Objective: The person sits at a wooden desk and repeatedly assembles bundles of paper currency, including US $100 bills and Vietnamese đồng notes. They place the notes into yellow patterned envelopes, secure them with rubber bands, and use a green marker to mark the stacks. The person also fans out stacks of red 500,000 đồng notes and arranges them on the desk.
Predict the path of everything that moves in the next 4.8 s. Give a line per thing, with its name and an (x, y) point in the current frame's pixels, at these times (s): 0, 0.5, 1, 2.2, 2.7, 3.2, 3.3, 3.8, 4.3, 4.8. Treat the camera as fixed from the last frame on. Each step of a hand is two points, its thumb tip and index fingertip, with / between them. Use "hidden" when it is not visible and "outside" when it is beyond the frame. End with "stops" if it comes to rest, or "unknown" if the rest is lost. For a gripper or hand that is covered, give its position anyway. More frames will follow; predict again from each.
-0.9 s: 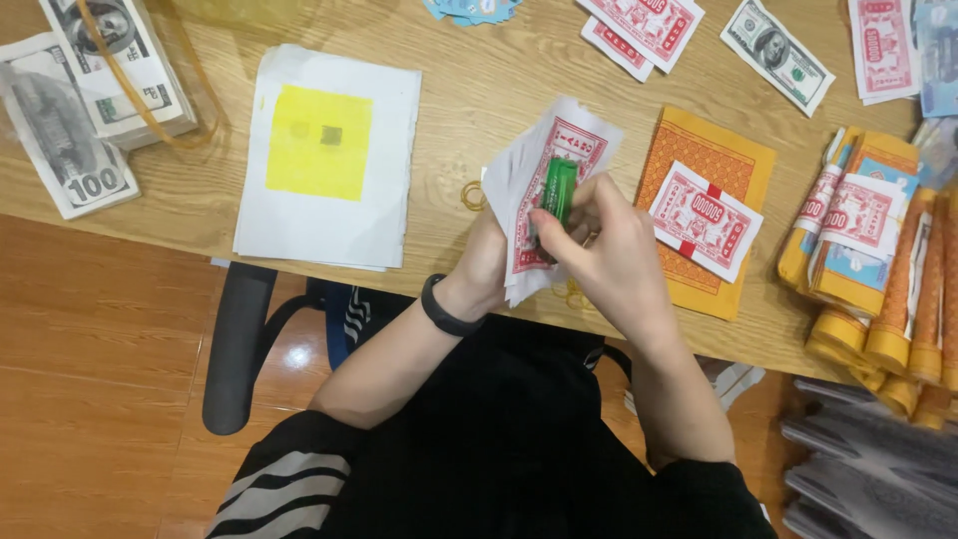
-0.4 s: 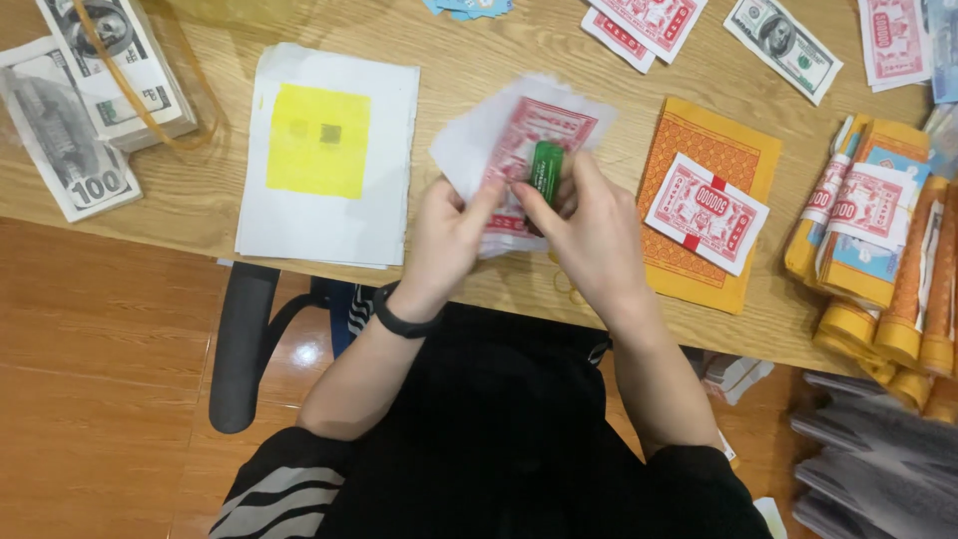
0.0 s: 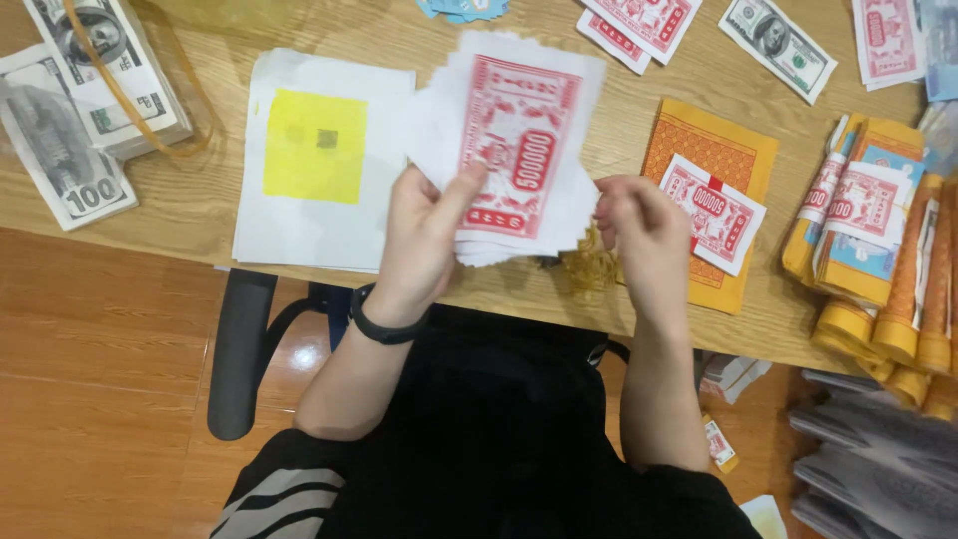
green lighter: (538, 209) (535, 236) stops
fanned stack of red 500,000 notes: (515, 150) (630, 202) (629, 207) (631, 206) (614, 233) (594, 257) (598, 261) (583, 265) (556, 239) (532, 207)
thin bunch of red 500,000 notes: hidden hidden hidden hidden hidden hidden hidden hidden (589, 173) (631, 126)
left hand: (485, 166)/(486, 155) (565, 174)/(575, 147) (557, 175)/(566, 150) (593, 234)/(598, 201) (563, 253)/(585, 225) (570, 259)/(583, 235) (571, 261)/(583, 239) (554, 259)/(569, 241) (540, 219)/(553, 205) (531, 174)/(526, 176)
right hand: (610, 196)/(597, 181) (618, 209)/(626, 190) (620, 208)/(620, 184) (620, 214)/(616, 195) (723, 210)/(655, 164) (611, 203)/(623, 149) (605, 201)/(621, 137) (599, 201)/(626, 137) (616, 173)/(628, 152) (653, 120)/(666, 103)

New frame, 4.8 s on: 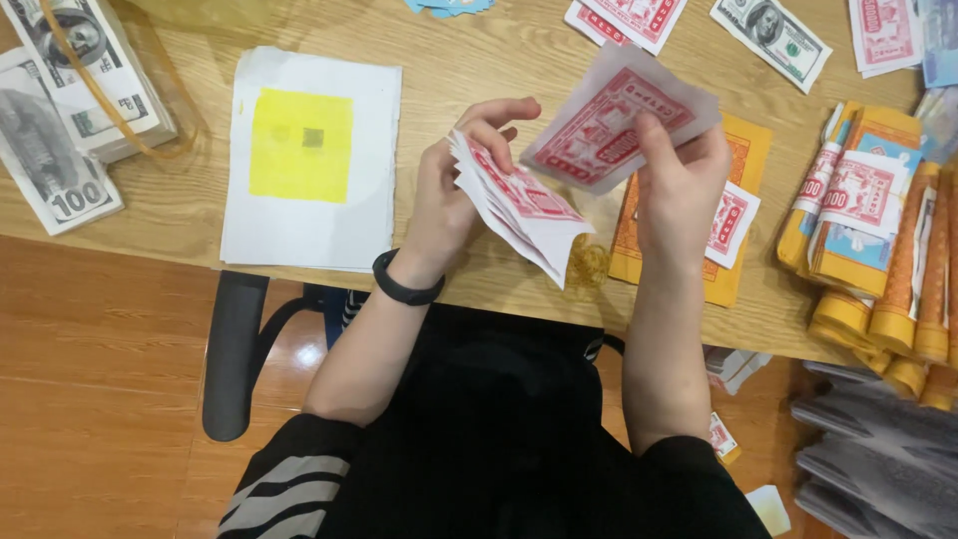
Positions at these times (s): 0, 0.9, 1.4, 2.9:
fanned stack of red 500,000 notes: (519, 207) (556, 126) (490, 111) (629, 159)
thin bunch of red 500,000 notes: (617, 123) (600, 111) outside outside
left hand: (518, 173)/(513, 175) (548, 112)/(552, 117) (469, 110)/(474, 89) (572, 132)/(577, 124)
right hand: (642, 116)/(655, 98) (608, 125)/(612, 106) outside (624, 180)/(617, 164)

